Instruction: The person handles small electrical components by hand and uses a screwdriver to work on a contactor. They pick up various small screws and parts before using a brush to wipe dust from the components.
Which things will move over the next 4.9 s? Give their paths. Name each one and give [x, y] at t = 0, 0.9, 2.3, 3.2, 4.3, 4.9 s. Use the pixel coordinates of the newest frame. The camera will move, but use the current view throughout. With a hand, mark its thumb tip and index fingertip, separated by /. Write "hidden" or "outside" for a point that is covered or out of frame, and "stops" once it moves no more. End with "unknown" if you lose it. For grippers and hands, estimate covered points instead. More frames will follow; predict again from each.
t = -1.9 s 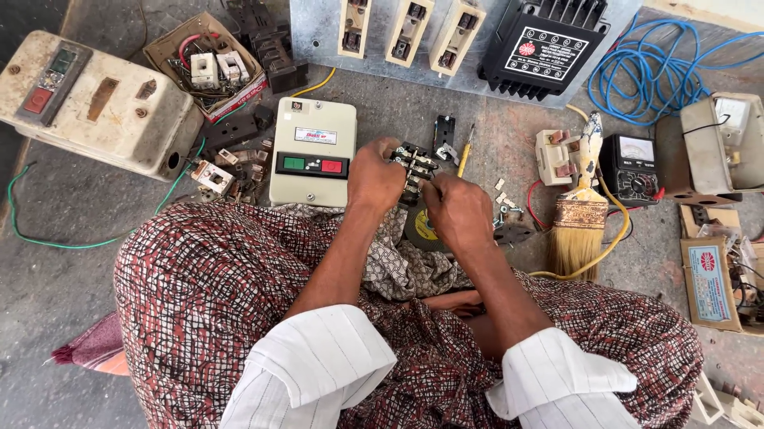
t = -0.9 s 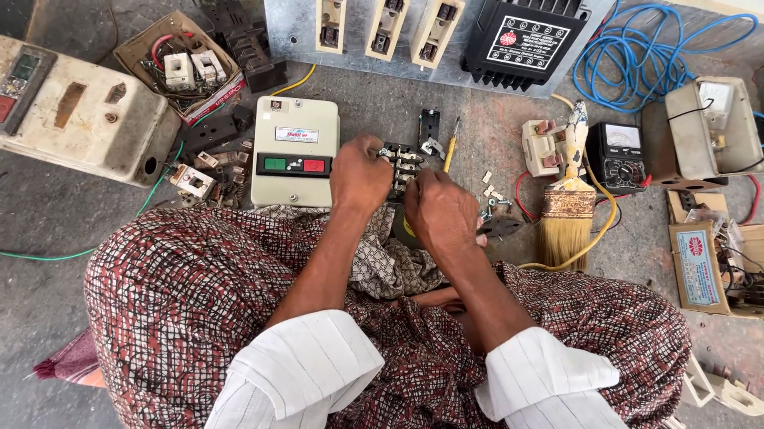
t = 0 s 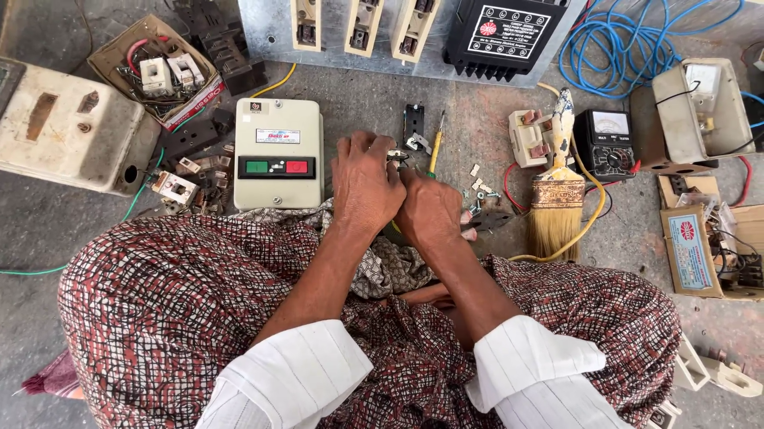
small terminal screw: hidden hidden [428, 169] [408, 174] [398, 173] [397, 173]
left hand: [386, 171]/[387, 144] [396, 180]/[405, 153] [411, 175]/[420, 163] [372, 155]/[380, 152] [383, 193]/[391, 168] [381, 191]/[391, 169]
right hand: [396, 185]/[403, 182] [479, 214]/[471, 208] [438, 170]/[429, 167] [414, 176]/[414, 176] [403, 171]/[406, 176] [402, 171]/[404, 177]

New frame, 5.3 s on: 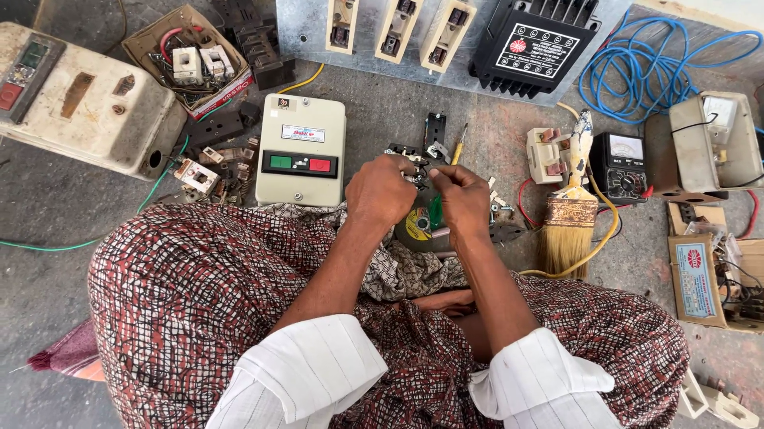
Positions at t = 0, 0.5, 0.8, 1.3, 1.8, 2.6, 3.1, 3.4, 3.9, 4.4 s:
left hand: [401, 189]/[410, 171] [381, 166]/[382, 142] [382, 168]/[384, 144] [384, 169]/[385, 145] [384, 172]/[386, 149] [384, 171]/[388, 148] [385, 173]/[388, 147] [385, 172]/[388, 147] [390, 172]/[391, 148] [449, 209]/[465, 181]
right hand: [431, 172]/[430, 169] [416, 177]/[420, 176] [415, 174]/[424, 182] [420, 171]/[430, 186] [420, 172]/[426, 178] [415, 174]/[425, 178] [412, 177]/[418, 173] [421, 182]/[424, 178] [412, 192]/[424, 191] [469, 195]/[469, 195]

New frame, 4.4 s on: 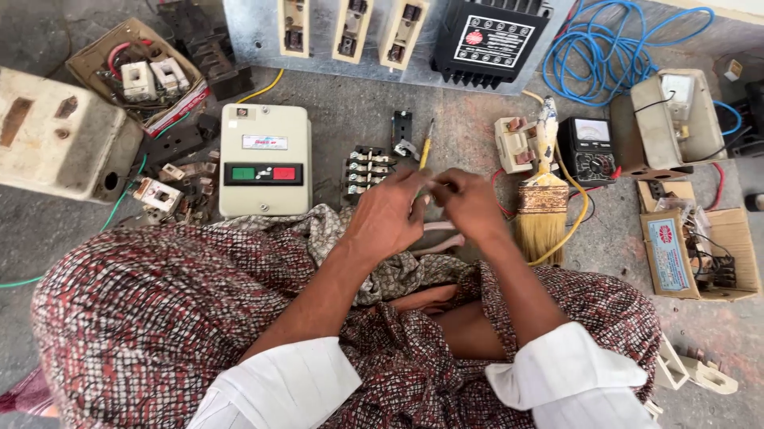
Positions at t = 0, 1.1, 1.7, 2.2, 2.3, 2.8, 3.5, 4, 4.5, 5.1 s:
small terminal screw: hidden [466, 199] [450, 196] [440, 199] [437, 203] [426, 205] [424, 208] [424, 202] [398, 169] [386, 168]
small square metal washer: hidden [439, 195] [440, 195] [423, 202] [423, 201] [419, 202] [421, 208] [424, 203] hidden hidden
left hand: [414, 205]/[426, 176] [419, 220]/[435, 186] [422, 215]/[432, 195] [419, 201]/[422, 204] [419, 200]/[421, 202] [419, 201]/[421, 204] [417, 203]/[422, 203] [410, 199]/[421, 198] [358, 174]/[367, 159] [373, 193]/[376, 164]
right hand: [435, 189]/[436, 189] [472, 204]/[471, 195] [453, 198]/[451, 194] [447, 190]/[442, 193] [445, 193]/[439, 199] [434, 204]/[425, 199] [431, 201]/[423, 201] [437, 201]/[427, 196] [406, 167]/[405, 170] [393, 165]/[395, 169]

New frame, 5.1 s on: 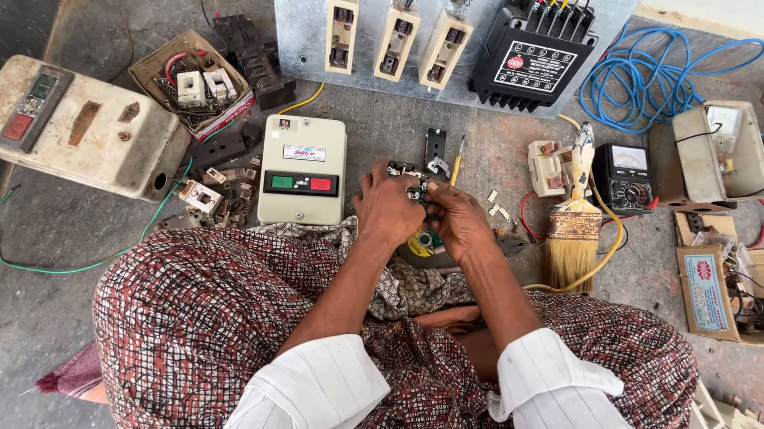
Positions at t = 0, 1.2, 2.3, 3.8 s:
left hand: [410, 212]/[416, 183] [408, 213]/[416, 182] [415, 215]/[411, 183] [408, 210]/[404, 166]

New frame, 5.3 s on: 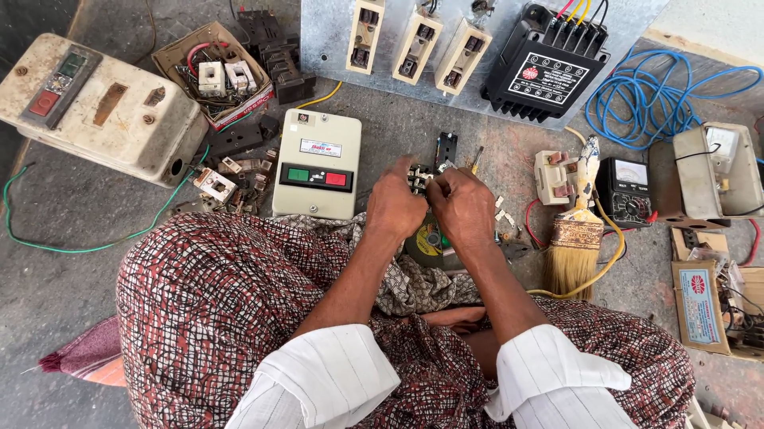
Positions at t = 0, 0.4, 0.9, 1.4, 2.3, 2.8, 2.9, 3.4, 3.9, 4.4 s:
small square metal washer: hidden hidden hidden hidden hidden [498, 223] [498, 223] [500, 222] [489, 228] [476, 237]
left hand: [413, 201]/[409, 158] [411, 201]/[408, 155] [396, 196]/[399, 163] [391, 188]/[396, 163] [440, 241]/[461, 195] [453, 244]/[475, 217] [452, 243]/[474, 217] [450, 245]/[476, 218] [461, 245]/[473, 224] [453, 229]/[457, 231]
right hand: [433, 183]/[439, 189] [432, 180]/[440, 184] [432, 181]/[442, 189] [439, 184]/[442, 187] [477, 203]/[478, 209] [504, 235]/[507, 232] [505, 235]/[507, 232] [494, 221]/[493, 210] [473, 222]/[476, 217] [471, 229]/[466, 224]

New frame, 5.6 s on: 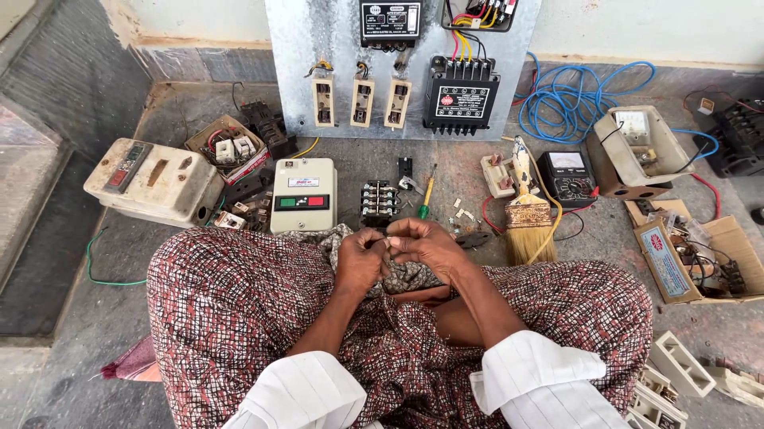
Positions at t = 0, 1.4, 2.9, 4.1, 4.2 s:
small square metal washer: [387, 243] [399, 171] [375, 156] stops
small terminal screw: [389, 243] [404, 185] [385, 174] stops
left hand: [386, 244]/[389, 246] [370, 183]/[380, 177] [378, 174]/[382, 170] [371, 179]/[382, 173] [371, 179]/[382, 173]
right hand: [393, 240]/[389, 233] [411, 184]/[406, 183] [391, 173]/[390, 173] [388, 182]/[386, 174] [388, 182]/[387, 174]

